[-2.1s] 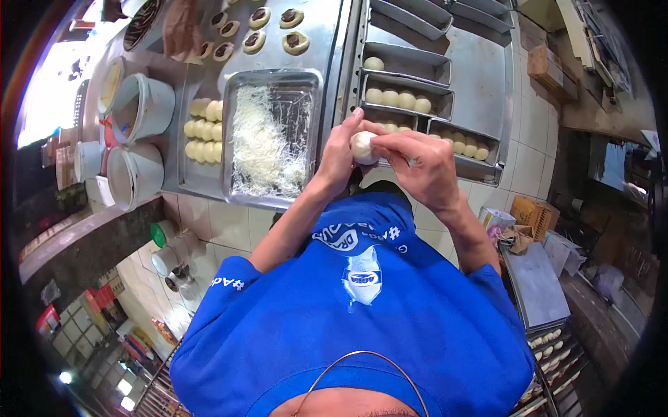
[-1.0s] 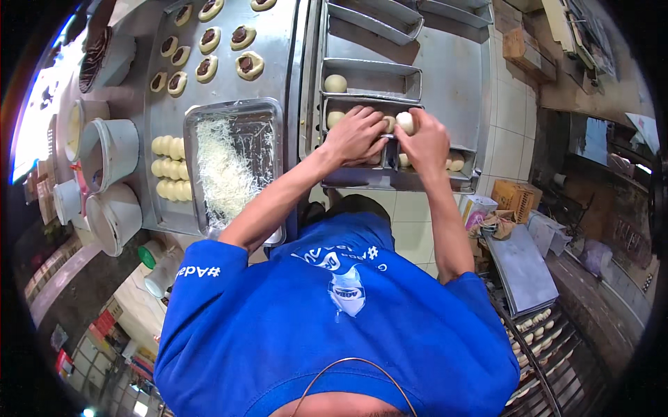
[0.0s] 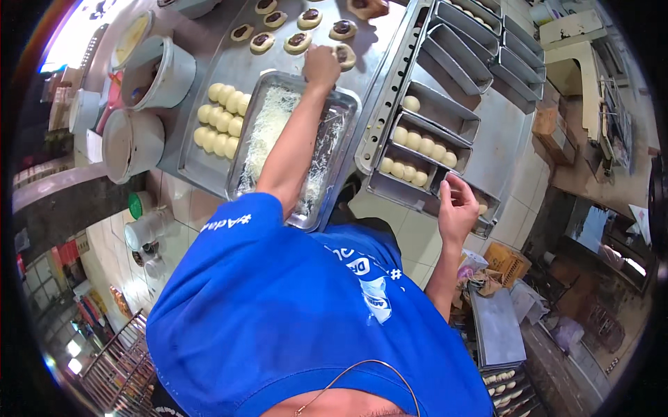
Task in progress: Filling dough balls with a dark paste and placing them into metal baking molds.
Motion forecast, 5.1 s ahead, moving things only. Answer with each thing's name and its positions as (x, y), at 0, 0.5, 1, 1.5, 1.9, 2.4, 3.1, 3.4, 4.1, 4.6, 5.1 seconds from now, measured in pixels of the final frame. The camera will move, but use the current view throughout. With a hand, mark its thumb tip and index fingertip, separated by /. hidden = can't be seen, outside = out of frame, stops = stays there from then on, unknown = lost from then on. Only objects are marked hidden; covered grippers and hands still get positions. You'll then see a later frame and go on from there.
dough piece with dark paste filling: (343, 56) (245, 114) (252, 170) (270, 165) (260, 164) (260, 161) (274, 185) (280, 196) (332, 198) (341, 198) (384, 170)
left hand: (331, 58)/(327, 56) (232, 134)/(242, 109) (245, 177)/(258, 158) (272, 161)/(282, 153) (266, 168)/(277, 148) (264, 171)/(264, 143) (269, 193)/(282, 176) (279, 202)/(292, 181) (331, 208)/(346, 186) (319, 172)/(347, 184) (390, 138)/(405, 168)
right hand: (445, 185)/(448, 176) (312, 181)/(314, 169) (301, 172)/(301, 161) (280, 172)/(281, 156) (272, 177)/(277, 161) (268, 177)/(271, 162) (286, 194)/(288, 184) (289, 206)/(288, 195) (335, 205)/(333, 195) (357, 213)/(352, 204) (401, 181)/(397, 165)

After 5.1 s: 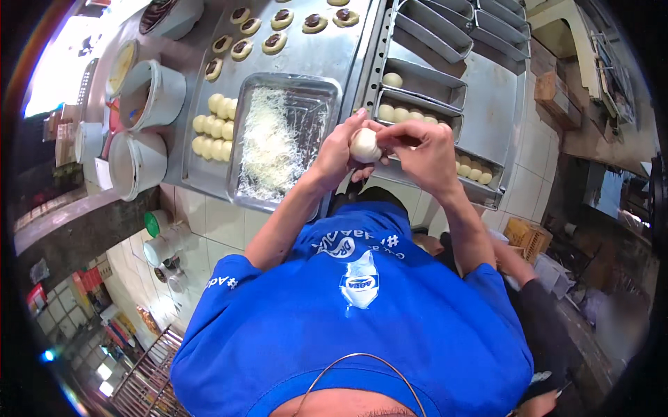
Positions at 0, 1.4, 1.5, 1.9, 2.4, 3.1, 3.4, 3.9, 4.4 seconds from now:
dough piece with dark paste filling: (365, 146) (402, 76) stops
metal tray of grated cheese: (284, 141) (275, 146) (282, 143) (286, 142) (290, 142) (394, 168) (380, 173) (391, 174) (362, 143)
plain dough ball: hidden hidden hidden hidden hidden (212, 168) (208, 161) (219, 179) (219, 179)
dough piece with dark paste filling: hidden hidden hidden hidden hidden hidden (256, 59) (256, 59) (242, 86)
left hand: (365, 114)/(388, 141) (226, 169)/(227, 167) (230, 167)/(232, 167) (236, 166)/(238, 169) (236, 165)/(243, 166) (239, 174)/(236, 162) (227, 162)/(219, 150) (280, 136)/(281, 122) (244, 96)/(238, 93)
right hand: (385, 155)/(378, 139) (320, 133)/(322, 116) (317, 141)/(320, 124) (321, 151)/(328, 140) (333, 165)/(339, 157) (419, 222)/(424, 212) (404, 216)/(412, 207) (404, 217)/(417, 208) (380, 192)/(392, 175)

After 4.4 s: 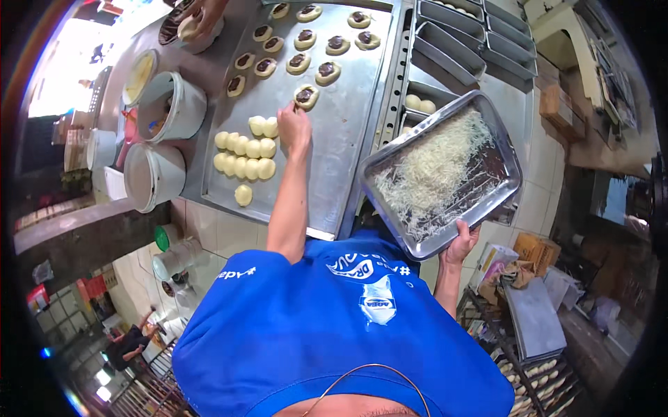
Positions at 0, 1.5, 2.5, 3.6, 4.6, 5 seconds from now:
metal tray of grated cheese: (440, 174) (413, 173) stops
dough piece with dark paste filling: (306, 97) (396, 192) (424, 180) (448, 223) (449, 227) (463, 183)
left hand: (303, 110)/(294, 105) (376, 186)/(385, 174) (414, 195)/(419, 173) (415, 216)/(431, 199) (426, 191)/(440, 210) (348, 182)/(356, 167)
right hand: (458, 223)/(469, 207) (421, 187)/(414, 176) (422, 186)/(420, 167) (439, 233)/(443, 225) (456, 231)/(454, 227) (468, 181)/(462, 170)

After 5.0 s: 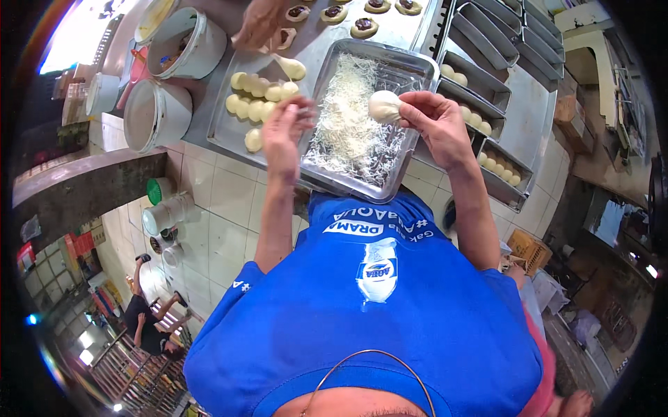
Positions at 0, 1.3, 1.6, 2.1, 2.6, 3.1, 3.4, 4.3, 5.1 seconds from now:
dough piece with dark paste filling: (384, 106) (442, 101) (472, 92) (480, 92) (471, 92) (472, 87) stops
dough piece with dark paste filling: (364, 27) (364, 27) (364, 27) (364, 27) (366, 24) (367, 20) (312, 54) (335, 111) (324, 114)
left hand: (282, 108)/(292, 96) (422, 96)/(428, 106) (450, 71)/(440, 59) (449, 74)/(439, 79) (386, 33)/(381, 26) (361, 22)/(361, 22) (296, 69)/(307, 53) (340, 118)/(339, 102) (336, 125)/(333, 101)
right hand: (399, 111)/(395, 101) (431, 111)/(439, 95) (473, 95)/(477, 90) (476, 91)/(483, 92) (466, 101)/(472, 98) (366, 130)/(360, 120) (380, 125)/(377, 124) (349, 121)/(351, 101) (349, 137)/(343, 118)

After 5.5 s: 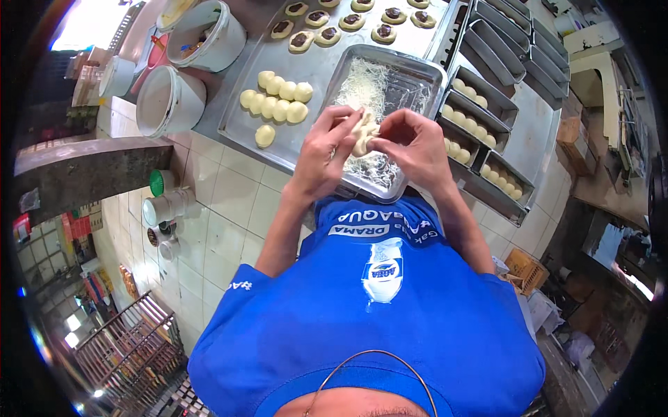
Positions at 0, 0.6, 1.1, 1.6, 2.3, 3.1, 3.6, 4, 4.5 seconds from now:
dough piece with dark paste filling: (364, 132) (372, 140) (341, 141) (319, 148) (418, 128) (486, 113) (488, 111) stops
dough piece with dark paste filling: (383, 33) (383, 33) (383, 33) (383, 33) (383, 33) (383, 33) (377, 37) (394, 41) (315, 119)
left hand: (359, 139)/(357, 108) (372, 160)/(384, 125) (322, 126)/(354, 127) (336, 121)/(337, 161) (416, 105)/(432, 135) (473, 87)/(458, 71) (366, 39)/(364, 39) (379, 47)/(375, 30) (300, 122)/(317, 114)
right hand: (378, 143)/(374, 127) (377, 155)/(372, 140) (356, 157)/(353, 144) (331, 169)/(318, 158) (432, 141)/(429, 122) (485, 118)/(487, 115) (471, 101)/(475, 90) (368, 104)/(368, 88) (376, 127)/(374, 118)

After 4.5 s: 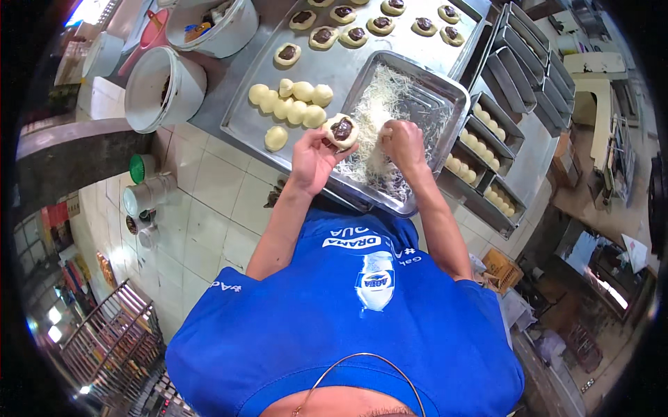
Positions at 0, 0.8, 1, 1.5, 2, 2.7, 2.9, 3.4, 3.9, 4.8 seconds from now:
dough piece with dark paste filling: (340, 130) (371, 120) (372, 119) (373, 119) (392, 155) (436, 167) (433, 178) (457, 183) (478, 170) (500, 144)
left hand: (323, 132)/(340, 124) (369, 122)/(377, 104) (374, 120)/(381, 101) (377, 130)/(379, 102) (380, 158)/(403, 139) (430, 169)/(445, 137) (422, 158)/(442, 158) (453, 152)/(460, 185) (473, 138)/(478, 160) (491, 143)/(493, 137)
right hand: (393, 140)/(391, 131) (389, 133)/(395, 119) (375, 136)/(382, 119) (385, 145)/(396, 122) (395, 164)/(400, 154) (430, 181)/(436, 171) (429, 192)/(437, 179) (465, 198)/(466, 191) (486, 184)/(487, 174) (503, 145)/(506, 147)

